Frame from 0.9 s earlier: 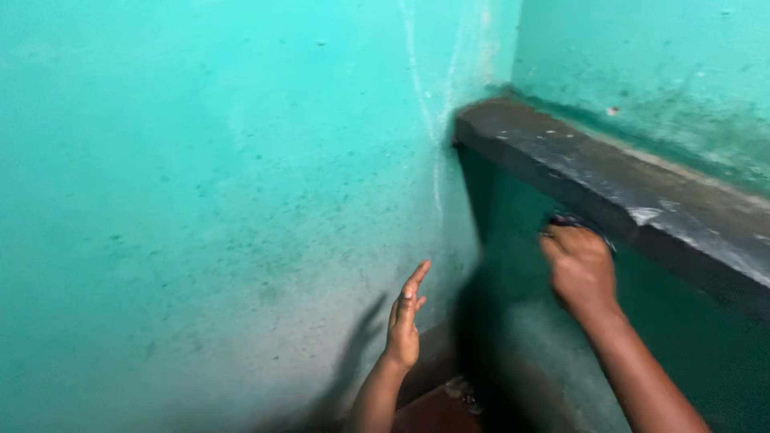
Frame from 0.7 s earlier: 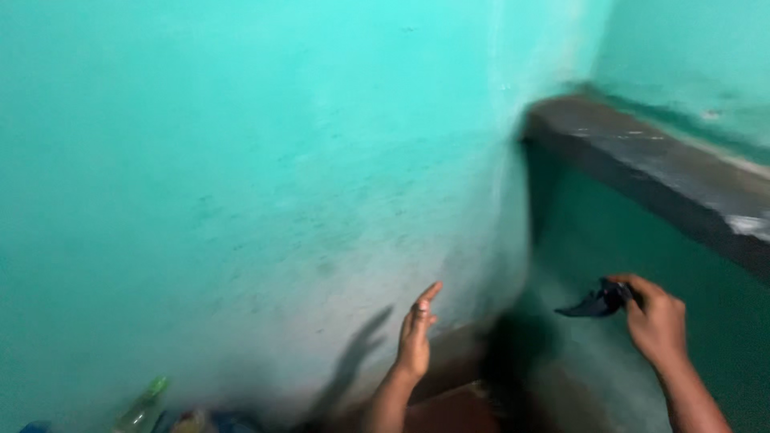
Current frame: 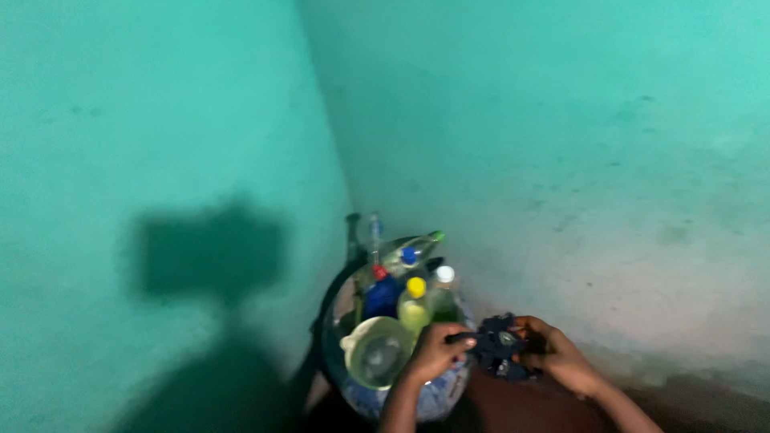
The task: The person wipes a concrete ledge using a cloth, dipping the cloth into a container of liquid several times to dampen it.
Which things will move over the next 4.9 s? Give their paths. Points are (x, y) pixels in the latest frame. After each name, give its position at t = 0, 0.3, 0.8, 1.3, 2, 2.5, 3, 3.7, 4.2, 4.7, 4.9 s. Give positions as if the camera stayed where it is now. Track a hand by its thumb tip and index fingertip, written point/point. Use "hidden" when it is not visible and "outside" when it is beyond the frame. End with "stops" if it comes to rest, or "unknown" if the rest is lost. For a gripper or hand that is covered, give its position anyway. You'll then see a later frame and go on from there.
dark blue cloth: (500, 346) (402, 334) (388, 345) (385, 336) (390, 341) (389, 322) (379, 320) (390, 328) (385, 327) (390, 330) (392, 327)
left hand: (473, 344)/(473, 338) (377, 336)/(374, 327) (348, 370)/(340, 360) (362, 365)/(356, 357) (377, 371)/(369, 361) (399, 342)/(375, 321) (378, 327)/(370, 313) (374, 323)/(382, 319) (391, 329)/(390, 319) (399, 333)/(391, 325) (395, 335)/(384, 320)
right hand: (516, 362)/(506, 330) (423, 338)/(420, 320) (399, 361)/(393, 359) (392, 324)/(390, 322) (394, 346)/(388, 344) (395, 308)/(383, 308) (392, 339)/(378, 306) (395, 335)/(382, 320) (387, 317)/(374, 310) (386, 324)/(381, 318) (389, 323)/(385, 317)

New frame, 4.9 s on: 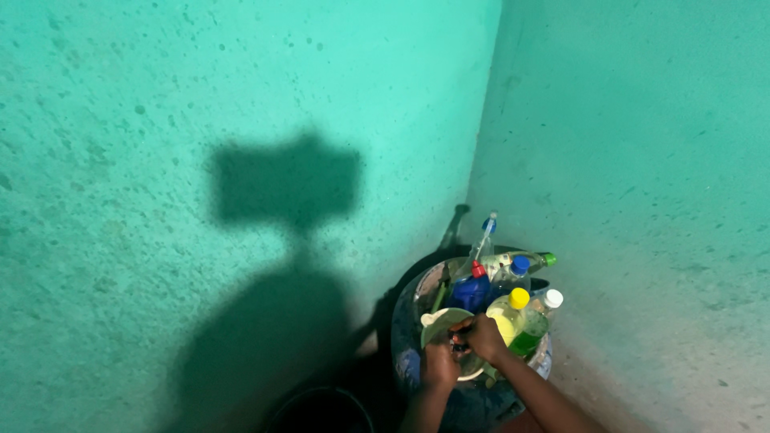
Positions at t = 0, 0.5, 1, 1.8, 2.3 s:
left hand: (458, 352)/(452, 332) (473, 363)/(467, 341) (469, 354)/(458, 350) (459, 354)/(455, 331) (472, 361)/(473, 365)
right hand: (457, 337)/(454, 330) (448, 335)/(447, 323) (443, 325)/(445, 331) (454, 325)/(457, 338) (453, 343)/(445, 319)

